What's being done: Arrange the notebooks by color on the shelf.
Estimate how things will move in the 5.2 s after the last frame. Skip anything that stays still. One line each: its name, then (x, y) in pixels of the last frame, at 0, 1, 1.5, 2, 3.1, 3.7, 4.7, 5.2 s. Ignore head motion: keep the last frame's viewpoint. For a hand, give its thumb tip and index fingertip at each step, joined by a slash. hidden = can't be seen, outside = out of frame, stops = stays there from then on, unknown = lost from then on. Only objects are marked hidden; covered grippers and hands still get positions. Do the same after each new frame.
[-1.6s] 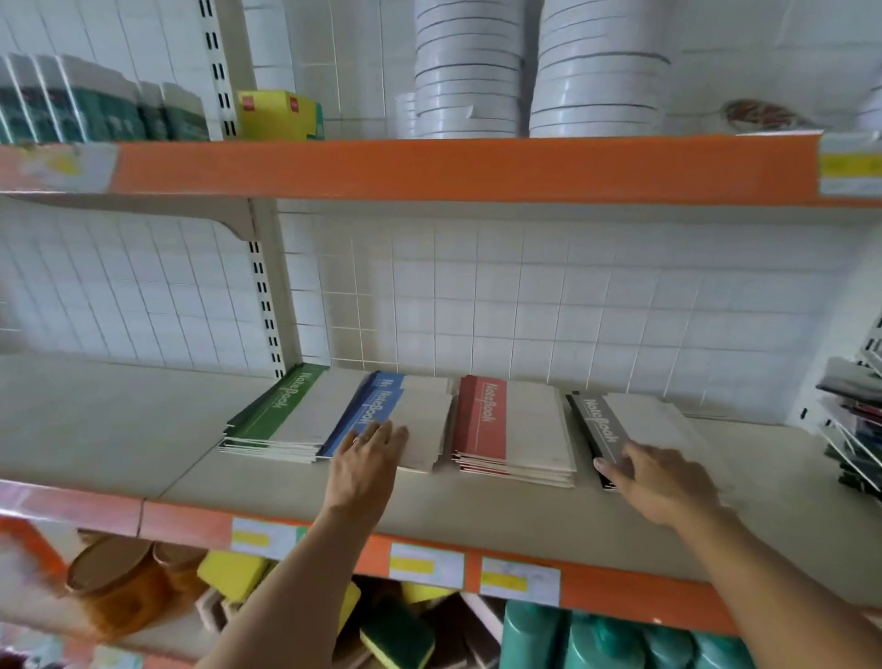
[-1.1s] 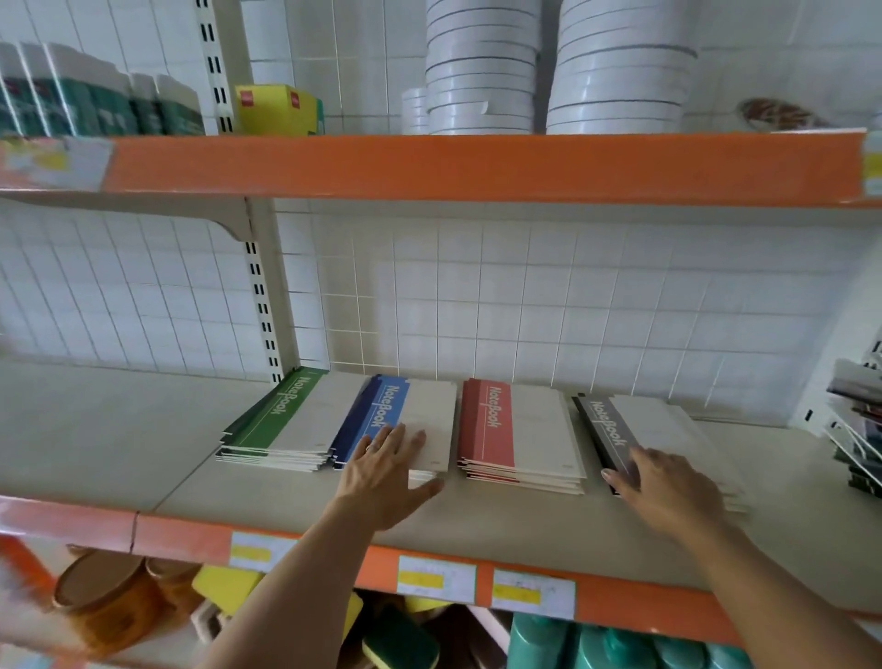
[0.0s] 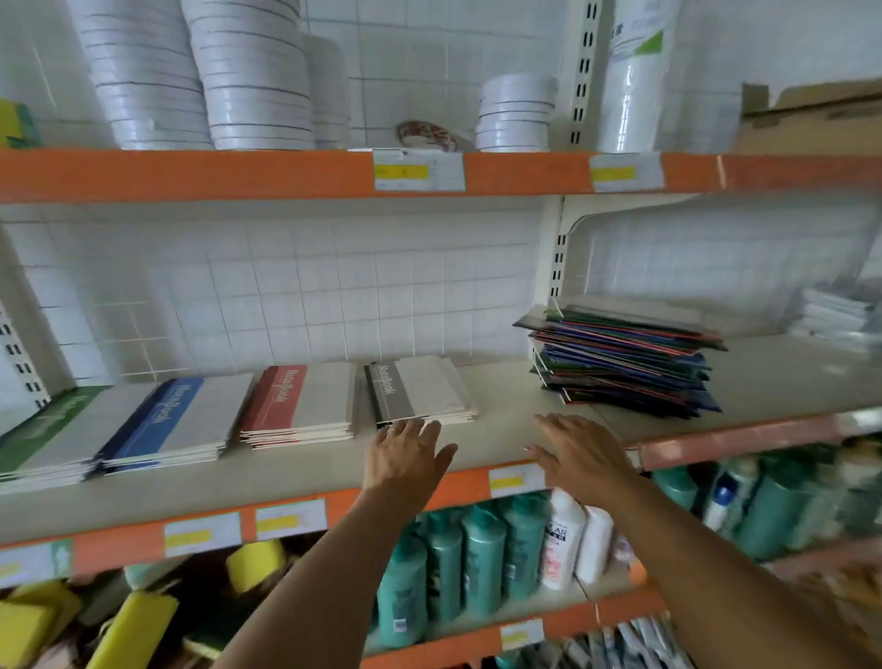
gray-striped notebook: (627, 312) (627, 312) (630, 312) (614, 319) (584, 322) (569, 339) (397, 406) (418, 392)
green-striped notebook: hidden hidden hidden (680, 308) (701, 325) (712, 326) (518, 379) (513, 371)
left hand: (452, 445)/(434, 440) (659, 344)/(641, 325) (736, 326)/(685, 319) (676, 337)/(656, 307) (616, 340)/(627, 301) (617, 355)/(619, 316) (408, 450)/(423, 418) (425, 403)/(432, 375)
right hand: (521, 441)/(528, 409) (752, 365)/(738, 326) (751, 344)/(716, 307) (718, 344)/(696, 302) (681, 362)/(674, 329) (740, 346)/(692, 310) (555, 399)/(494, 360) (542, 393)/(485, 355)

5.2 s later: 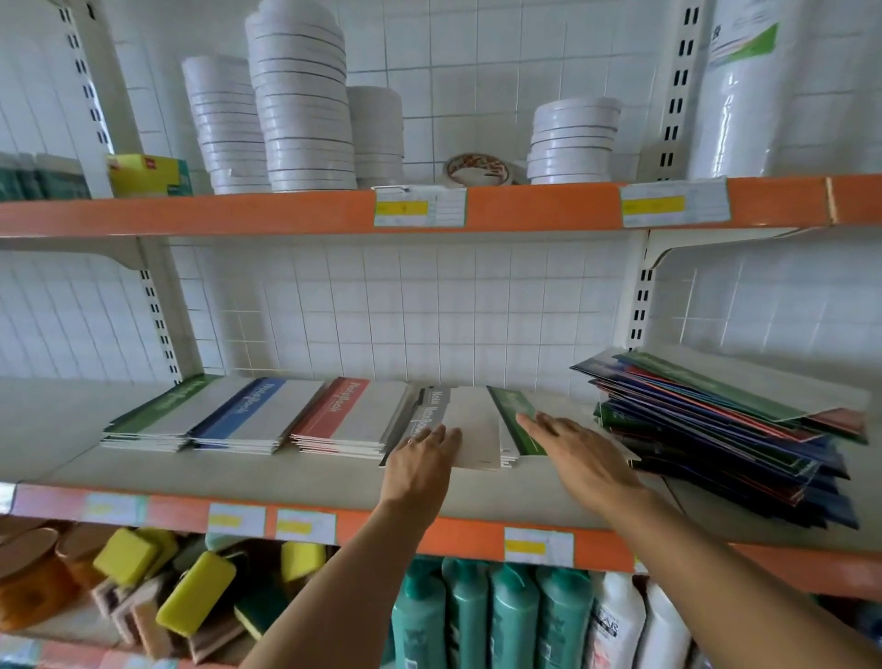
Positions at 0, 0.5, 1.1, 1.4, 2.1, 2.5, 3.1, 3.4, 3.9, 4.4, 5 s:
gray-striped notebook: (452, 425) (478, 425) (464, 418) stops
green-striped notebook: (547, 421) (553, 412) (505, 417) (438, 424) (219, 421) (188, 395) (208, 402) (200, 406) stops
left hand: (441, 439)/(457, 411) (481, 454)/(475, 424) (409, 446)/(394, 439) (288, 470)/(275, 459) (39, 492)/(41, 485) (63, 439)/(65, 436) (99, 404)/(105, 403) (104, 406)/(113, 403) (150, 417)/(170, 410) (210, 509)/(239, 487) (377, 625)/(400, 587)
right hand: (579, 452)/(517, 398) (566, 433)/(520, 386) (519, 443)/(476, 397) (439, 447)/(393, 406) (183, 445)/(145, 405) (148, 405)/(117, 375) (130, 423)/(148, 396) (105, 430)/(145, 397) (172, 442)/(214, 412) (244, 555)/(307, 516) outside

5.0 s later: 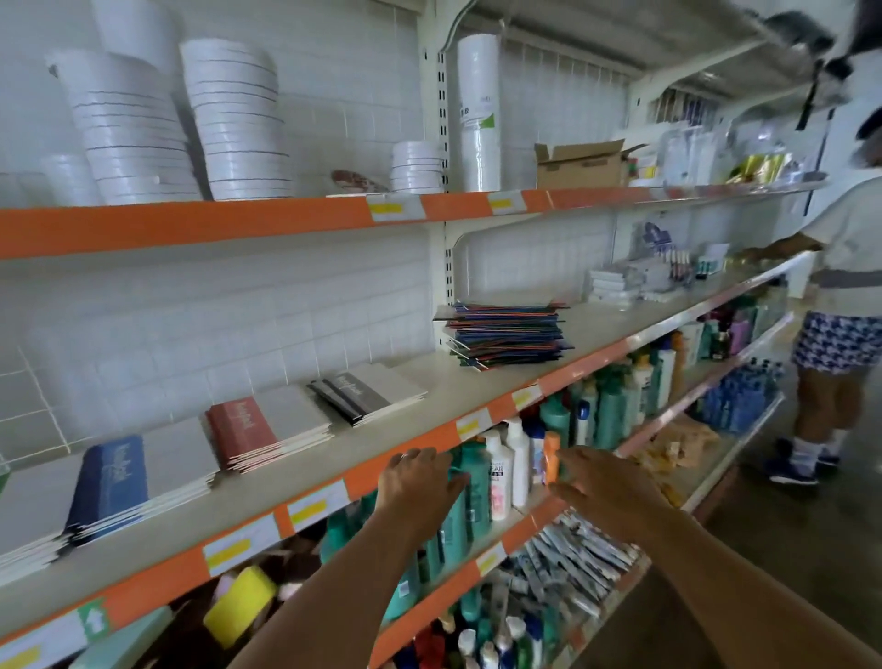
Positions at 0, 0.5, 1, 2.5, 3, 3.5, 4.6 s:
green-striped notebook: (511, 293) (511, 293) (511, 293) (533, 289) (533, 294) (543, 306) (379, 420)
red-striped notebook: hidden hidden (563, 298) (541, 307) (559, 302) (568, 297) (447, 360)
left hand: (466, 468)/(449, 460) (492, 383)/(475, 380) (526, 336)/(509, 330) (532, 308)/(526, 296) (527, 311)/(524, 299) (538, 321)/(533, 297) (378, 445)/(373, 399)
right hand: (548, 476)/(553, 448) (555, 385)/(557, 365) (584, 335)/(579, 321) (559, 319)/(543, 303) (577, 306)/(552, 293) (591, 306)/(564, 288) (472, 365)/(430, 351)

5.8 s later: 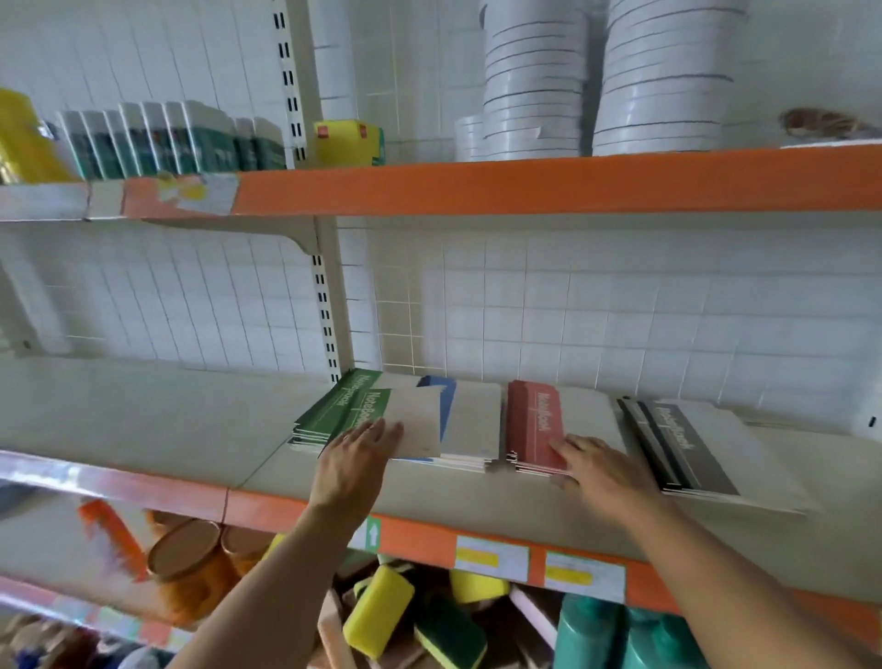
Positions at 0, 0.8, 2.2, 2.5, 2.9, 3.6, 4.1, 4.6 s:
green-striped notebook: (389, 419) (363, 411) (356, 399) stops
left hand: (374, 454)/(394, 450) (330, 451)/(352, 428) (691, 584)/(656, 552) (835, 605)/(779, 565) outside outside outside outside
right hand: (554, 469)/(546, 434) (519, 430)/(544, 433) (822, 655)/(822, 602) outside outside outside outside outside

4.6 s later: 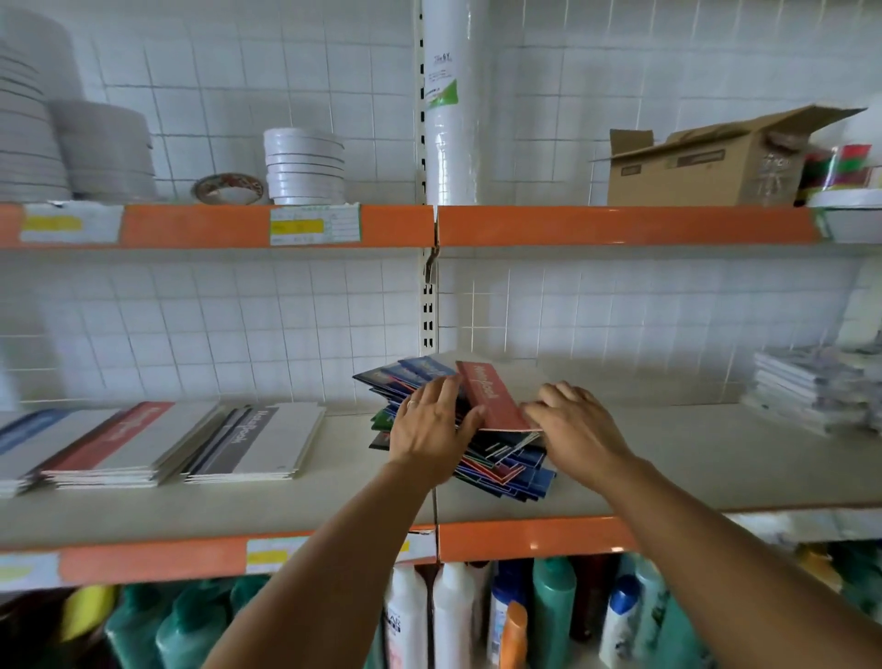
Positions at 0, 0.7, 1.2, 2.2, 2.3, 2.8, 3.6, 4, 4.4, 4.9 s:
red-striped notebook: (521, 395) (546, 381) (548, 385) (279, 408) (251, 424) (189, 436) (131, 440) (138, 435) stops
blue-striped notebook: (430, 375) (446, 382) (440, 395) (139, 490) (106, 503) (31, 499) (35, 452) (37, 451) (37, 443) (40, 439)
left hand: (482, 402)/(460, 373) (502, 445)/(481, 400) (453, 428)/(461, 403) (49, 588)/(90, 540) (8, 587)/(56, 519) outside outside outside/(11, 456) outside/(27, 446) (28, 474)/(54, 450)
right hand: (546, 421)/(516, 399) (599, 406)/(542, 357) (598, 411)/(545, 361) (343, 480)/(275, 440) (306, 491)/(241, 454) (179, 451)/(134, 418) (82, 481)/(97, 447) (77, 468)/(107, 440) (82, 464)/(115, 433) (91, 471)/(128, 442)

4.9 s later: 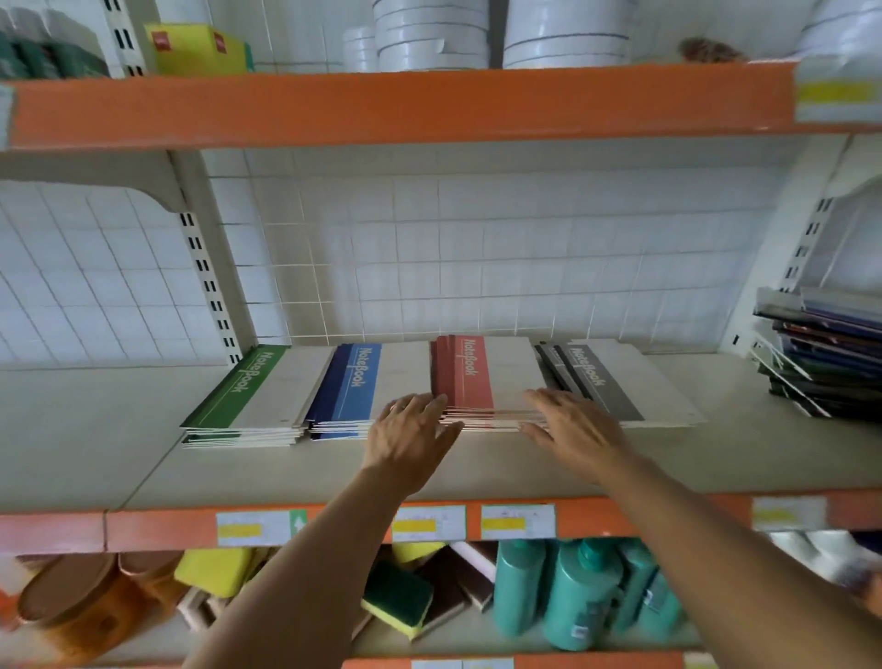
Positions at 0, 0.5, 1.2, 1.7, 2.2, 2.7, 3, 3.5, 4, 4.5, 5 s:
blue-striped notebook: (843, 303) (843, 303) (843, 303) (843, 303) (836, 317) (819, 312) (835, 314) (873, 329) outside outside outside
left hand: (458, 419)/(444, 392) (656, 462)/(606, 452) outside outside outside outside outside outside outside outside outside
right hand: (517, 417)/(520, 384) (764, 480)/(746, 433) outside outside outside outside outside outside outside outside outside

